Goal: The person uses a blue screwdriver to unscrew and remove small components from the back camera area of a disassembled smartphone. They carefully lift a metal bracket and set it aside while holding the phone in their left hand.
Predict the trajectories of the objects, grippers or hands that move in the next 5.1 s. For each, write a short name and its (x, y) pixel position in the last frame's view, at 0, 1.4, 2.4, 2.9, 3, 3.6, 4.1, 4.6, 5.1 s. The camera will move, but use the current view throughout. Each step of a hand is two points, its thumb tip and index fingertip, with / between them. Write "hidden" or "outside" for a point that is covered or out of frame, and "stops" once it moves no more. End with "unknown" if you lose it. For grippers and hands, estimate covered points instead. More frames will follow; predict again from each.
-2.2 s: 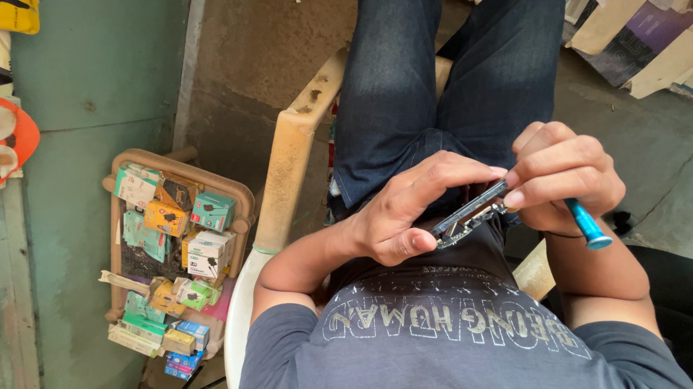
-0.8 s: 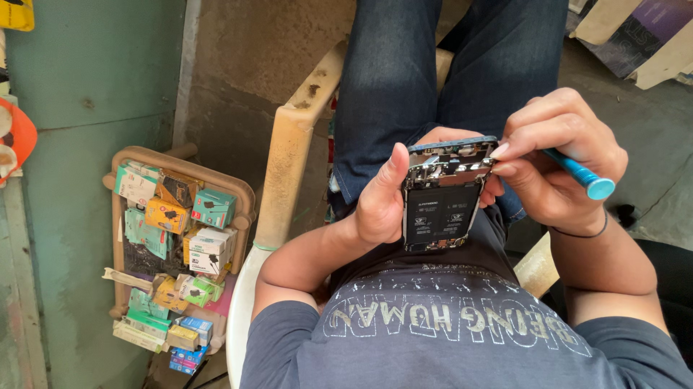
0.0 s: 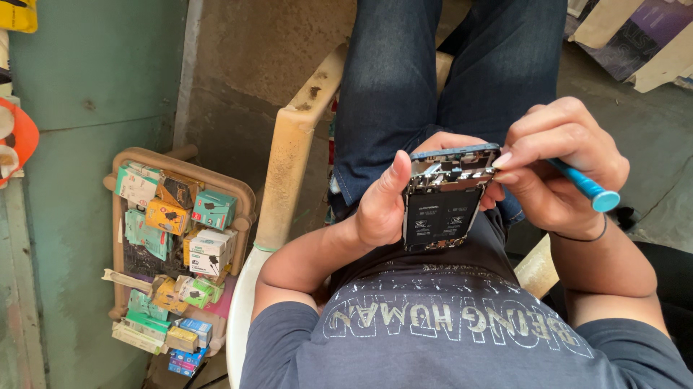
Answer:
disassembled smartphone: (446, 197) (452, 203) (446, 194) (447, 193) (447, 193) (448, 206) (444, 219) stops
blue screwdriver: (573, 176) (585, 208) (574, 161) (573, 145) (582, 151) (461, 189) (431, 191) (427, 191) (426, 194)
left hand: (393, 151)/(479, 160) (403, 192)/(485, 174) (398, 145)/(478, 154) (403, 136)/(474, 149) (404, 134)/(474, 148) (425, 133)/(485, 158) (424, 141)/(466, 148) (426, 140)/(466, 151) (429, 147)/(464, 154)
right hand: (494, 171)/(510, 154) (495, 186)/(514, 181) (491, 151)/(511, 138) (492, 142)/(518, 129) (488, 145)/(513, 130) (477, 189)/(438, 163) (465, 181)/(453, 161) (474, 177)/(452, 157) (480, 182)/(461, 160)

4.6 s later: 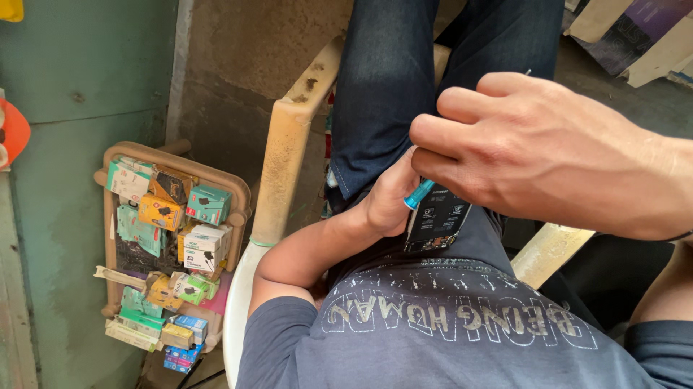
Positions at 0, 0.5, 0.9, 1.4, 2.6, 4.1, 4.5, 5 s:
disassembled smartphone: (440, 216) (439, 218) (439, 216) (439, 216) (441, 188) (444, 198) (444, 198) (451, 209)
blue screwdriver: (424, 188) (423, 191) (431, 191) (425, 192) (626, 149) (529, 90) (576, 88) (591, 196)
left hand: (424, 137)/(463, 148) (426, 143)/(461, 151) (419, 138)/(460, 138) (423, 141)/(460, 147) (413, 143)/(477, 148) (415, 156)/(478, 157) (419, 160)/(481, 160) (434, 225)/(481, 179)
right hand: (472, 174)/(450, 154) (478, 179)/(459, 157) (466, 179)/(456, 154) (463, 184)/(456, 157) (587, 164)/(533, 135) (540, 97)/(505, 109) (616, 79)/(553, 98) (564, 241)/(527, 197)

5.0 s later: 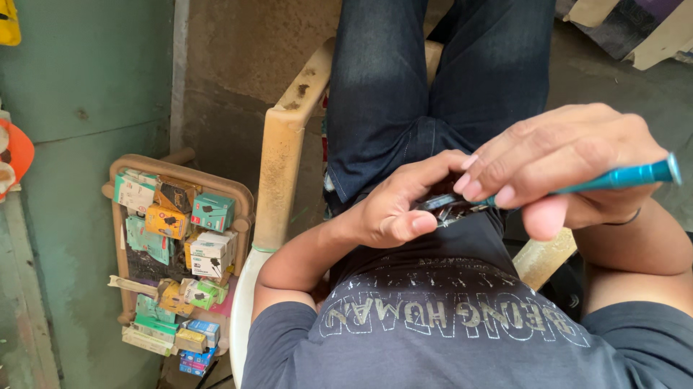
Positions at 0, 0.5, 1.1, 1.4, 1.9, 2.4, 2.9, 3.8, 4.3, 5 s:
disassembled smartphone: (446, 205) (452, 220) (453, 223) (452, 223) (447, 216) (445, 212) (449, 217) (458, 222) (448, 220) (451, 224)
blue screwdriver: (579, 187) (583, 195) (626, 222) (616, 271) (573, 203) (579, 205) (561, 191) (542, 165) (582, 219) (545, 216)
left hand: (429, 222)/(476, 174) (441, 238)/(482, 189) (444, 241)/(488, 186) (441, 240)/(485, 187) (435, 235)/(482, 188) (435, 231)/(480, 187) (434, 233)/(475, 191) (435, 232)/(477, 202) (439, 235)/(477, 194) (447, 236)/(474, 192)
right hand: (554, 234)/(517, 191) (558, 248)/(524, 206) (572, 270)/(533, 220) (539, 296)/(524, 239) (558, 235)/(527, 210) (551, 247)/(518, 216) (536, 238)/(507, 206) (541, 210)/(510, 196) (543, 261)/(510, 224) (490, 265)/(490, 219)

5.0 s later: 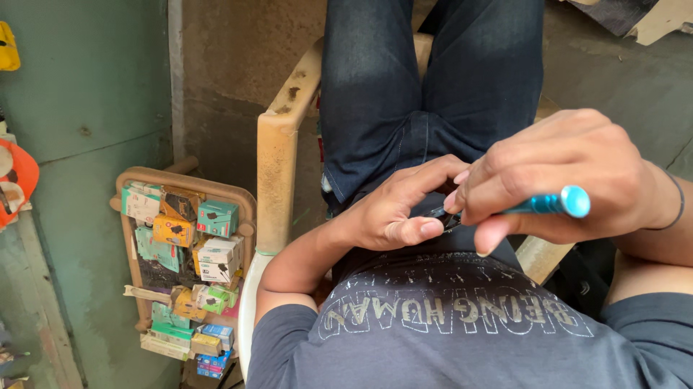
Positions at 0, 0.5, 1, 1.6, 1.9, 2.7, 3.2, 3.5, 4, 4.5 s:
disassembled smartphone: (444, 217) (451, 224) (456, 226) (447, 224) (449, 227) (443, 218) (444, 213) (449, 194) (425, 192) (426, 191)
blue screwdriver: (528, 205) (521, 177) (547, 177) (571, 237) (570, 233) (575, 271) (573, 239) (601, 185) (488, 198) (470, 216)
left hand: (439, 230)/(467, 184) (441, 236)/(470, 195) (439, 242)/(471, 199) (439, 241)/(478, 191) (440, 241)/(478, 192) (440, 231)/(479, 188) (436, 224)/(476, 184) (428, 206)/(474, 171) (417, 166)/(464, 157) (410, 169)/(462, 155)
right hand: (476, 258)/(474, 211) (491, 234)/(482, 200) (523, 231)/(500, 199) (517, 280)/(499, 230) (519, 285)/(499, 231) (496, 282)/(493, 233) (504, 265)/(495, 217) (574, 222)/(531, 192) (449, 196)/(465, 167) (435, 193)/(444, 177)

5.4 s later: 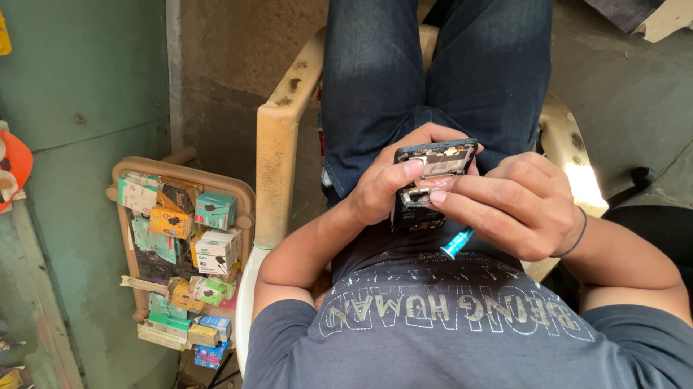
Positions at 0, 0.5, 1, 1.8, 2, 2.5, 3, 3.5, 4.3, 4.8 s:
disassembled smartphone: (431, 184) (435, 191) (442, 195) (427, 187) (428, 187) (428, 186) (425, 185) (425, 185) (428, 186) (429, 190)
blue screwdriver: (462, 237) (468, 264) (473, 272) (484, 171) (481, 163) (473, 155) (467, 157) (467, 154) (629, 128) (525, 185)
left hand: (416, 164)/(464, 153) (368, 181)/(470, 161) (364, 195)/(474, 163) (372, 125)/(464, 143) (373, 121)/(460, 143) (379, 124)/(460, 140) (400, 130)/(454, 139) (402, 129)/(450, 136) (407, 183)/(462, 151) (409, 182)/(466, 150)
right hand: (454, 202)/(438, 190) (468, 219)/(445, 213) (474, 228)/(451, 223) (435, 166)/(447, 141) (434, 159)/(444, 132) (433, 153)/(443, 126) (430, 153)/(437, 127) (430, 150)/(443, 122) (692, 150)/(603, 116) (472, 180)/(496, 160)

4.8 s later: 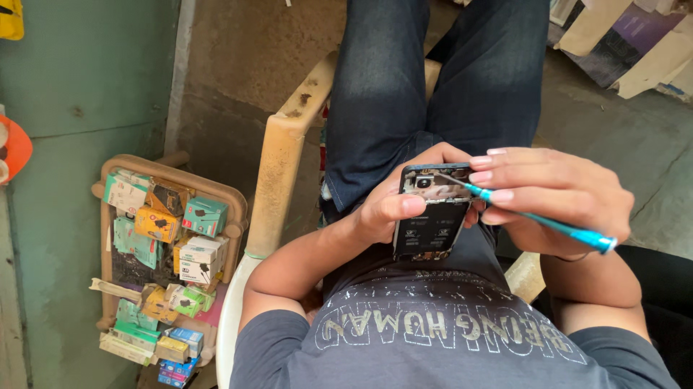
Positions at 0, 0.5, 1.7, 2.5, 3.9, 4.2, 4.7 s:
blue screwdriver: (527, 213) (509, 220) (518, 216) (516, 191) (514, 189) stops
left hand: (417, 201)/(468, 178) (416, 198)/(467, 177) (413, 197)/(465, 175) (410, 192)/(462, 171) (406, 191)/(454, 173) stops
right hand: (477, 205)/(501, 188) (460, 204)/(478, 184) (460, 194)/(481, 182) (475, 182)/(489, 172) stops

